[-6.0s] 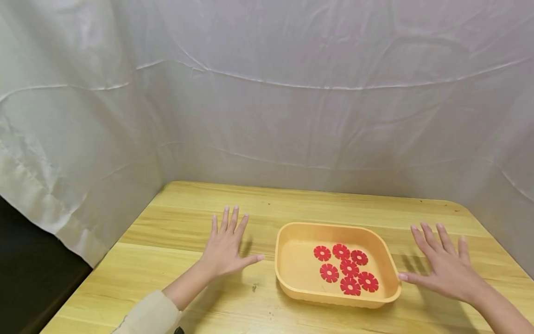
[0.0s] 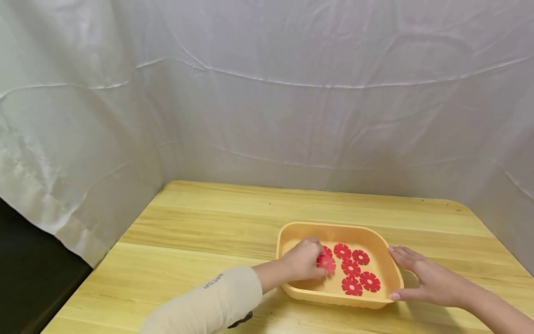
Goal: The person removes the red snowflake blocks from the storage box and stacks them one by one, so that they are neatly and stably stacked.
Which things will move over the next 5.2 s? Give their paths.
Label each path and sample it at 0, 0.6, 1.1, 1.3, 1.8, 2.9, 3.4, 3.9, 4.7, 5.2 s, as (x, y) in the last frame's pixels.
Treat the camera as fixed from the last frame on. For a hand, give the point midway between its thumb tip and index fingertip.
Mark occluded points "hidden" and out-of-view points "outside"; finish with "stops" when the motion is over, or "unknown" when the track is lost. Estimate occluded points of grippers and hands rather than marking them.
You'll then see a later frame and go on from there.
red snowflake block: (326, 265) (319, 254) (314, 249) (311, 247) (305, 245) (271, 237) (261, 240) (256, 250) (249, 259) (247, 259)
left hand: (324, 269) (319, 253) (315, 249) (313, 248) (306, 244) (271, 238) (261, 241) (257, 251) (248, 261) (246, 262)

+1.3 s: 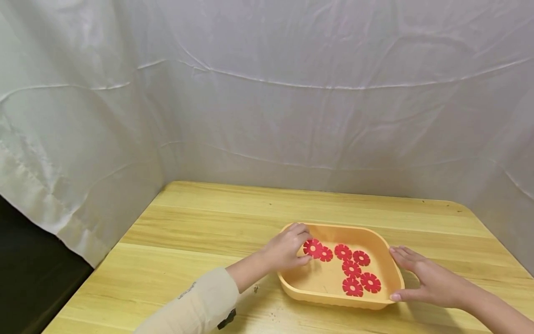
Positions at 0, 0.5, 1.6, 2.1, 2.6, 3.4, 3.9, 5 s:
red snowflake block: (312, 248) (306, 245) (271, 237) (261, 241) (257, 251) (250, 260) stops
left hand: (314, 249) (307, 245) (271, 239) (261, 241) (257, 252) (249, 262) (247, 263) (256, 236)

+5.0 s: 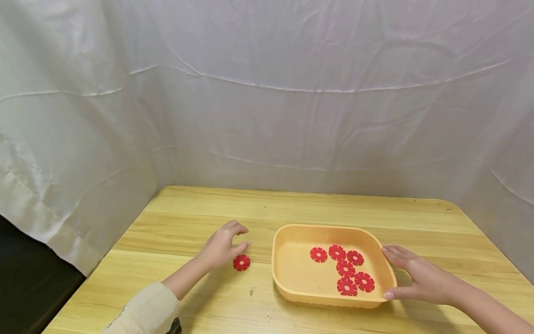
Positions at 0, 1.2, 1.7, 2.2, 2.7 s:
left hand: (251, 238) (282, 227) (300, 228) (316, 231) (324, 233)

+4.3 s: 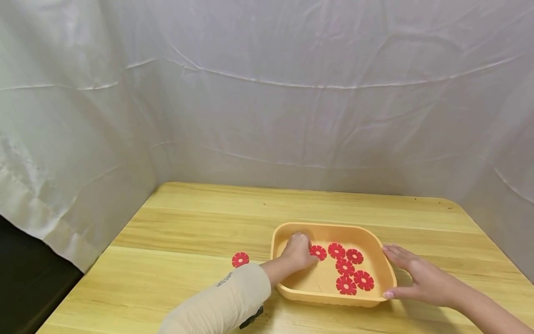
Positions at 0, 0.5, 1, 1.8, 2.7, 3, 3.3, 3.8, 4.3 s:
red snowflake block: (318, 252) (317, 252) (319, 252) (319, 245) (319, 246) (315, 246) (310, 245) (300, 243) (289, 241)
left hand: (315, 258) (313, 257) (316, 256) (318, 245) (317, 246) (313, 246) (309, 246) (298, 245) (287, 243)

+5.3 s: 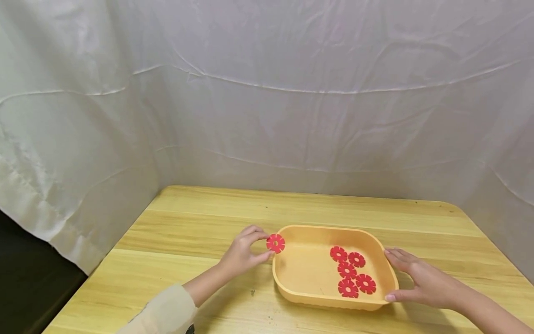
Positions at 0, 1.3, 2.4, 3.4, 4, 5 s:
red snowflake block: (275, 243) (251, 254) (243, 261) stops
left hand: (273, 246) (249, 257) (242, 265) (242, 266) (242, 266) (249, 239)

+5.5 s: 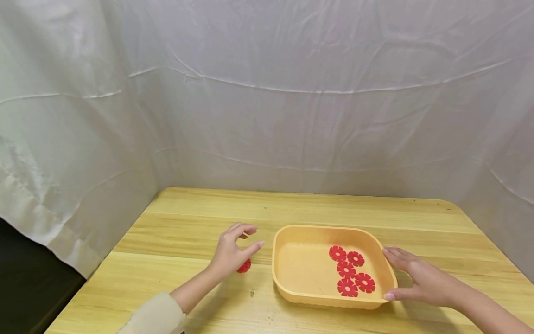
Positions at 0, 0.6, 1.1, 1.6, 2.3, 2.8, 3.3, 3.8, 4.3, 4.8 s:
left hand: (263, 236) (281, 235) (298, 234) (311, 237) (329, 235) (338, 232) (341, 232) (343, 236) (338, 254) (334, 259)

